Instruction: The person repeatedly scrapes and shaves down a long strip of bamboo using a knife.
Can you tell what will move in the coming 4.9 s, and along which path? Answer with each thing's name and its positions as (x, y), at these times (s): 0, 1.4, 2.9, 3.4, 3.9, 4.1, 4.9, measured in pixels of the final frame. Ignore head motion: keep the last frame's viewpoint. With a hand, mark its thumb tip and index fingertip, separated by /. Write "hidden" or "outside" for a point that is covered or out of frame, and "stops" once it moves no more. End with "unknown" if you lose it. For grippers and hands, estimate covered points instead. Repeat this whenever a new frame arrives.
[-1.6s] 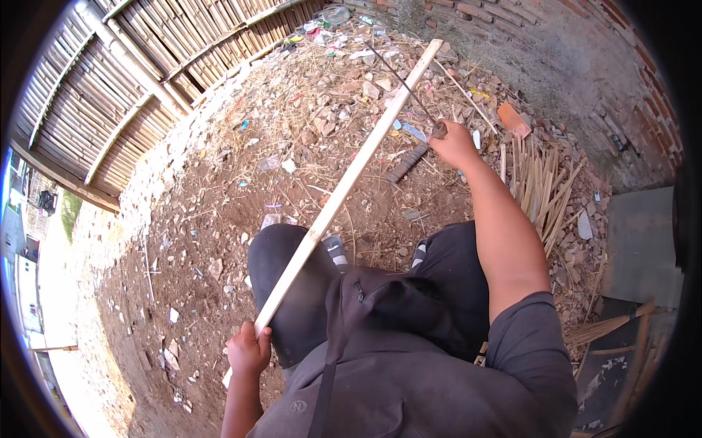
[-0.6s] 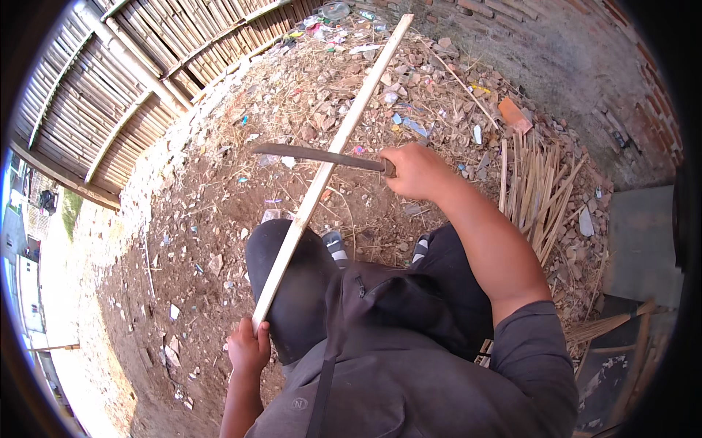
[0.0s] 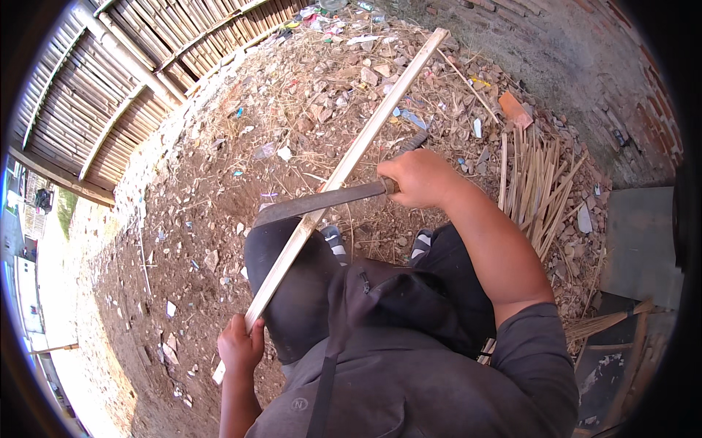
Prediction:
long pale bamboo strip: (328, 195) (324, 185) (315, 190) (322, 203) (320, 189) (322, 173) (325, 184)
long knife with wooden handle: (333, 198) (344, 137) (358, 131) (355, 136) (337, 170) (379, 102) (337, 159)
right hand: (392, 187)/(398, 172) (390, 175)/(391, 163) (402, 169)/(406, 161) (405, 160)/(405, 153) (396, 173)/(397, 158) (410, 152)/(413, 141) (401, 170)/(403, 157)

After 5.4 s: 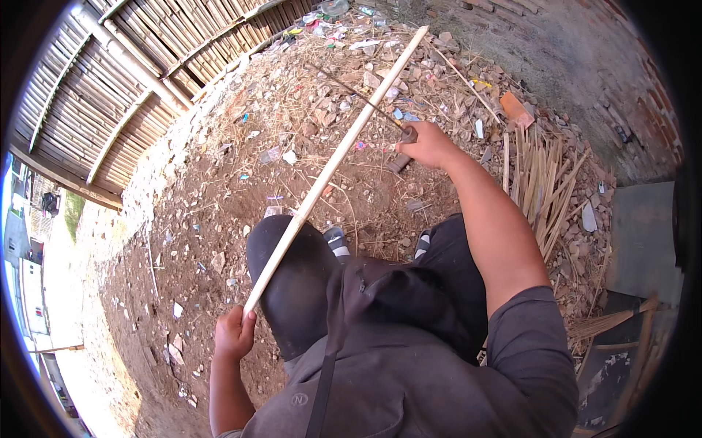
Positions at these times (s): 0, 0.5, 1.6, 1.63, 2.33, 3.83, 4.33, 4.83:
long pale bamboo strip: (318, 187) (312, 186) (321, 193) (317, 193) (323, 205) (320, 200) (313, 190) (322, 199)
long knife with wooden handle: (366, 101) (345, 147) (331, 139) (345, 123) (309, 197) (336, 168) (309, 203) (315, 175)
left hand: (252, 313)/(242, 325) (264, 324)/(261, 332) (262, 313)/(260, 327) (262, 312)/(260, 327) (261, 318)/(267, 341) (271, 320)/(256, 323) (282, 322)/(265, 322) (270, 333)/(275, 318)
right hand: (401, 153)/(401, 142) (396, 171)/(398, 161) (375, 181)/(386, 171) (376, 174)/(389, 166) (364, 198)/(367, 183) (384, 182)/(390, 171) (362, 197)/(371, 186) (368, 197)/(369, 185)

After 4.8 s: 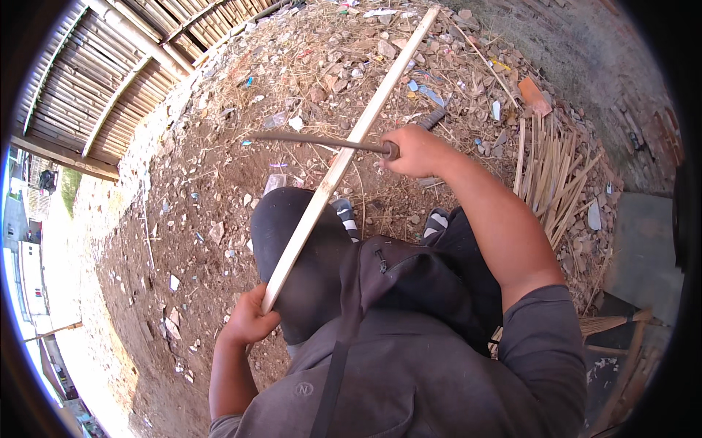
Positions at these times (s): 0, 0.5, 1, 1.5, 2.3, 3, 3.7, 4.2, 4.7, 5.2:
long pale bamboo strip: (338, 170) (333, 172) (321, 167) (326, 172) (340, 174) (335, 175) (332, 169) (336, 170) (339, 159) (354, 169)
long knife with wooden handle: (332, 142) (376, 87) (328, 146) (315, 190) (341, 139) (326, 170) (331, 149) (359, 109) (343, 133) (427, 63)
left hand: (274, 312)/(280, 296) (276, 314)/(280, 301) (277, 308)/(279, 307) (274, 307)/(278, 304) (279, 308)/(271, 304) (279, 306)/(270, 300) (281, 307)/(271, 302) (279, 301)/(269, 294) (277, 304)/(265, 301) (272, 307)/(259, 302)
right hand: (388, 171)/(391, 158) (404, 142)/(413, 134) (389, 163)/(391, 153) (381, 180)/(382, 168) (394, 175)/(397, 165) (389, 177)/(389, 172) (395, 170)/(390, 163) (409, 141)/(411, 138) (398, 154)/(398, 145) (425, 119)/(430, 121)

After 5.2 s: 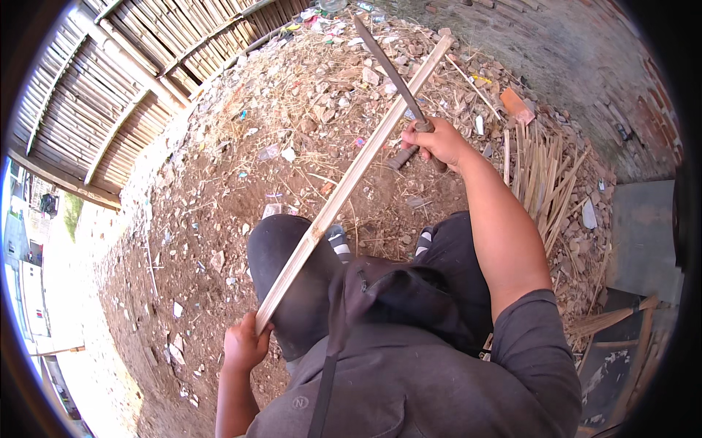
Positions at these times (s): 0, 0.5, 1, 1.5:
long pale bamboo strip: (341, 194) (356, 204) (390, 202) (384, 215)
long knife with wooden handle: (401, 88) (476, 71) (515, 103) (506, 127)
left hand: (270, 326)/(257, 322) (268, 333)/(259, 325) (311, 252)/(308, 246) (309, 250)/(307, 247)
right hand: (403, 141)/(409, 143) (436, 107)/(443, 106) (467, 142)/(470, 124) (459, 166)/(461, 148)

